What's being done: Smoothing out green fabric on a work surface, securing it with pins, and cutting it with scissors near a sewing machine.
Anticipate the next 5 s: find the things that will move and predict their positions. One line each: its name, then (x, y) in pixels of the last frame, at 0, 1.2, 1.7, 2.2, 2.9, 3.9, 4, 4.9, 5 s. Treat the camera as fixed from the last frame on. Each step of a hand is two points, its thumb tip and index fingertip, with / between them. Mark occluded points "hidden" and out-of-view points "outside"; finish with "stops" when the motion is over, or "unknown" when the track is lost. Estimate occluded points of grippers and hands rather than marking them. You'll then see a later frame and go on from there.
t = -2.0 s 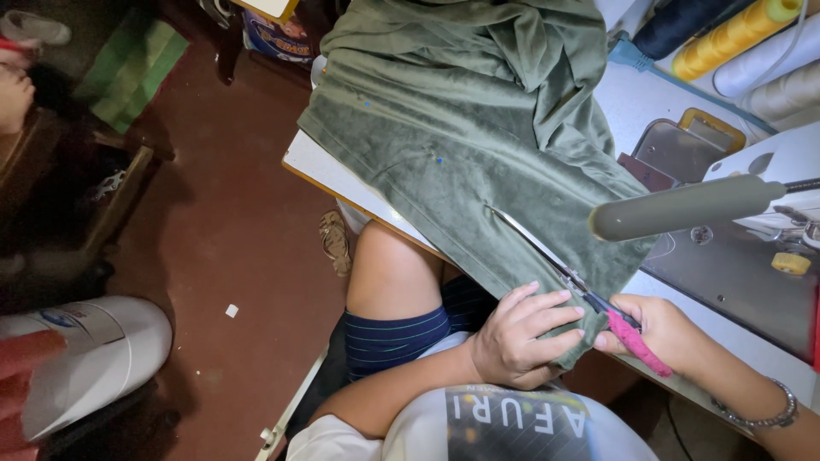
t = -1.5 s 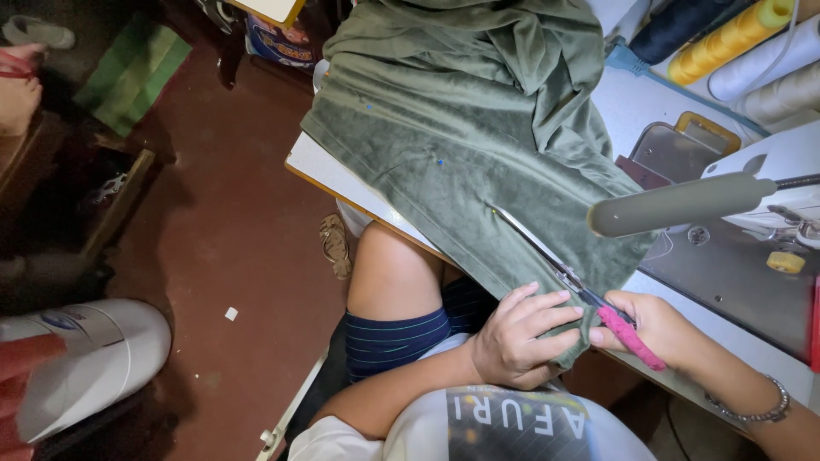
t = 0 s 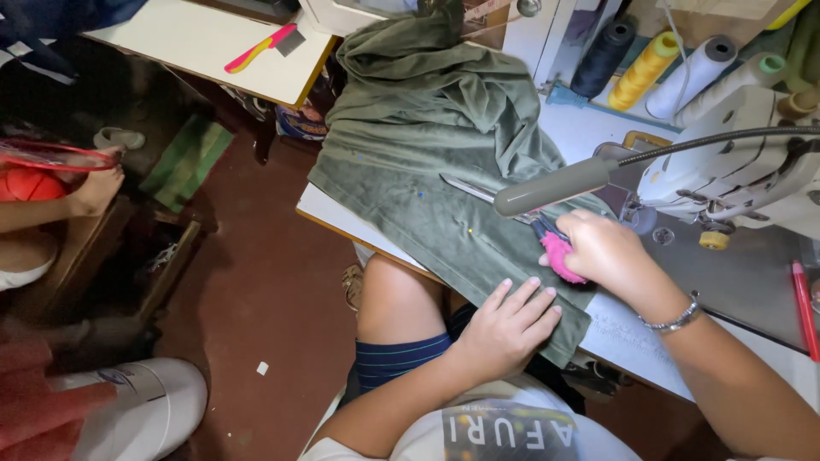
green velvet fabric: (442, 173) (451, 177) (456, 182) (465, 184) (455, 180) stops
scissors with pink and black handles: (528, 215) (600, 237) stops
left hand: (538, 329)/(555, 311) (375, 178)/(375, 173) (410, 207)/(392, 176) (431, 244)/(411, 207) (391, 174)/(378, 148) (298, 187)/(289, 176) (280, 184)/(271, 176) (519, 298)/(520, 276) (519, 299)/(519, 275)
right hand: (544, 257)/(575, 247) (535, 267)/(541, 234) (556, 278)/(566, 241) (591, 295)/(605, 257) (503, 211)/(500, 174) (505, 339)/(482, 300) (507, 346)/(484, 305) (555, 237)/(561, 222) (556, 238)/(560, 222)

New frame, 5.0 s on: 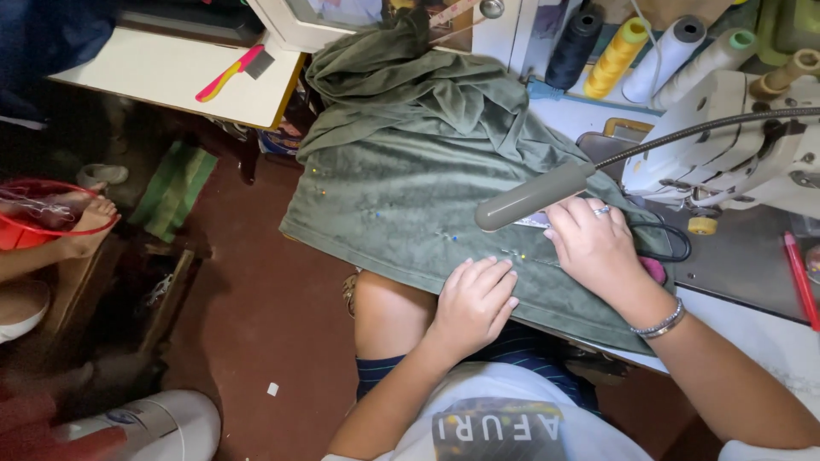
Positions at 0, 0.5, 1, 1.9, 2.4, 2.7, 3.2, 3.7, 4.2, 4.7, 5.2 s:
yellow-headed pin: (521, 256) (538, 250) (559, 249) hidden hidden hidden hidden hidden hidden hidden hidden
blue-headed pin: (454, 238) (454, 238) (454, 238) (454, 238) (454, 238) (454, 238) (451, 232) (507, 251) hidden hidden hidden
left hand: (519, 297)/(517, 273) (527, 317)/(520, 279) (519, 312)/(517, 308) (514, 313)/(515, 314) (510, 310)/(513, 315) (509, 310)/(512, 313) (494, 304)/(489, 295) (478, 290)/(471, 276) (522, 313)/(529, 298) (540, 312)/(544, 305) (533, 306)/(544, 308)
right hand: (550, 231)/(552, 214) (526, 254)/(531, 258) (529, 256)/(533, 259) outside outside (603, 271)/(597, 264) (465, 234)/(469, 239) (522, 265)/(529, 265) outside (675, 267)/(674, 235) (660, 241)/(653, 239)

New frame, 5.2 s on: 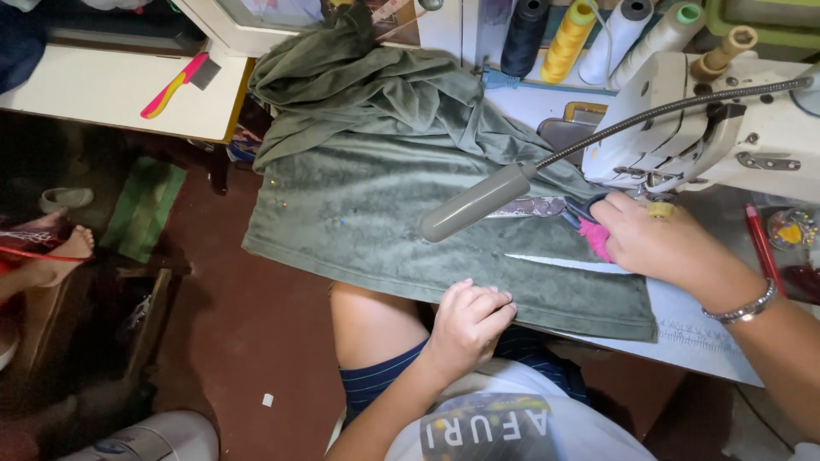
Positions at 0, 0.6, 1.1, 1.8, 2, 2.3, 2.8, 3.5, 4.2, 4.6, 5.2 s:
scissors with pink and black handles: (557, 207) (594, 261) (634, 278) (591, 273) (581, 273) (574, 271) (573, 268) (554, 268) stops
left hand: (501, 309)/(512, 310) (508, 316)/(508, 307) (520, 326)/(512, 296) (509, 320)/(511, 297) stops
right hand: (624, 230)/(617, 228) (653, 312)/(653, 291) (699, 327)/(717, 299) (651, 325)/(668, 297) (641, 325)/(660, 294) (632, 324)/(652, 295) (625, 319)/(655, 293) (606, 319)/(629, 294) (599, 311)/(623, 285) (603, 315)/(630, 287) (603, 310)/(638, 282)

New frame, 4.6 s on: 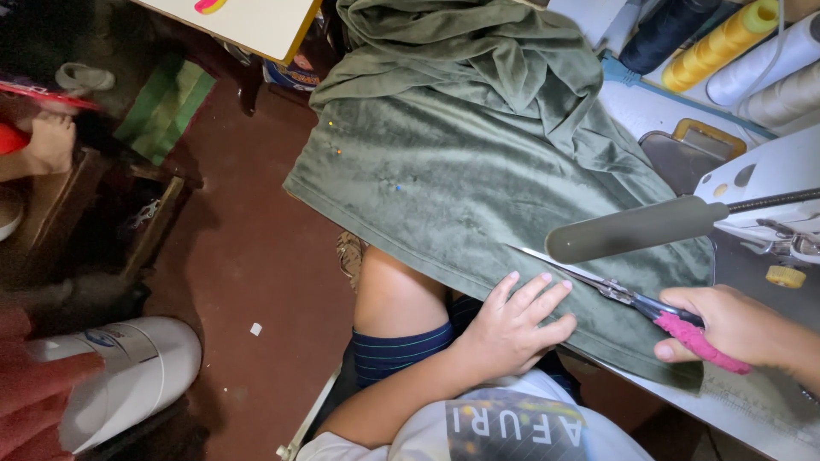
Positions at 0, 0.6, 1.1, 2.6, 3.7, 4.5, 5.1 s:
scissors with pink and black handles: (615, 291) (618, 290) (597, 284) (578, 275) (555, 261) (562, 259) (542, 252)
right hand: (652, 354)/(692, 334) (652, 348)/(703, 330) (630, 341)/(668, 324) (607, 333)/(656, 312) (585, 319)/(624, 298) (589, 314)/(637, 293) (571, 309)/(613, 287)

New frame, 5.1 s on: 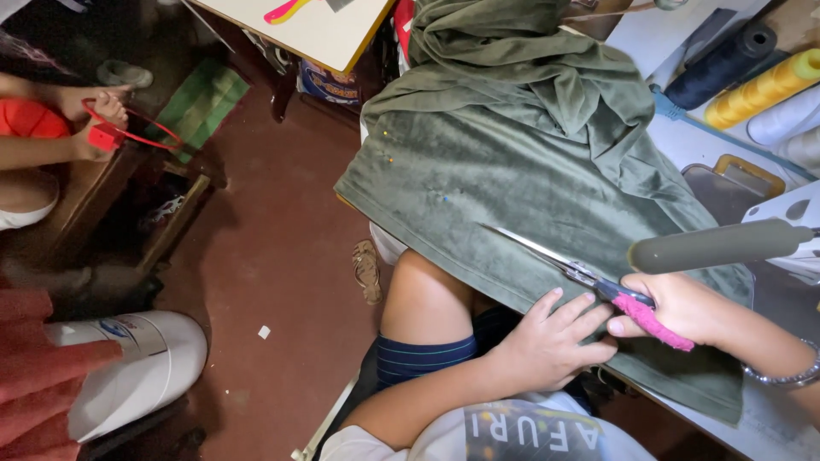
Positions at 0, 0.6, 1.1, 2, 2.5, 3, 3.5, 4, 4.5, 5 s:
scissors with pink and black handles: (580, 271) (579, 268) (561, 261) (546, 253) (549, 254) (533, 248) (534, 249) (517, 241) (519, 240) (629, 310)
left hand: (590, 355)/(610, 342) (592, 357)/(608, 346) (587, 355)/(604, 345) (589, 356)/(601, 350) (589, 357)/(604, 348) (586, 353)/(601, 347) (589, 355)/(600, 348) (586, 358)/(600, 349) (590, 359)/(606, 349) (604, 391)/(608, 360)
right hand: (608, 329)/(652, 310) (603, 325)/(642, 312) (584, 318)/(627, 303) (565, 307)/(604, 292) (567, 304)/(611, 293) (550, 300)/(593, 285) (549, 297)/(599, 287) (530, 289)/(571, 278) (533, 286)/(578, 278) (652, 378)/(710, 371)

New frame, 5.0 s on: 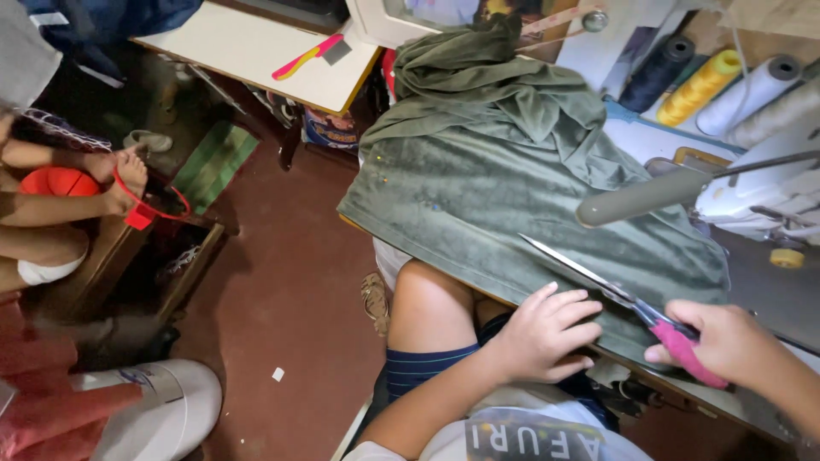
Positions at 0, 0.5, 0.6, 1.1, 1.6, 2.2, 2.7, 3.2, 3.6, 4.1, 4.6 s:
scissors with pink and black handles: (618, 296) (639, 323) (638, 324) (636, 323) (635, 321) (642, 325) (646, 323) (646, 323) (634, 322) (656, 328) outside
left hand: (593, 360)/(594, 331) (523, 348)/(516, 342) (484, 334)/(484, 326) (430, 306)/(413, 278) (421, 300)/(400, 273) (478, 250)/(469, 232) (516, 252)/(507, 241) (512, 255)/(503, 239) (519, 257)/(521, 240) (543, 285)/(553, 258) (541, 284)/(552, 259)
right hand: (646, 355)/(697, 340) (688, 370)/(717, 373) (724, 375)/(718, 376) (718, 381)/(695, 365) (722, 377)/(696, 365) (710, 338)/(711, 317) (719, 328)/(740, 299) (709, 295)/(724, 288) (640, 344)/(644, 310) (647, 338)/(643, 308) (807, 371)/outside

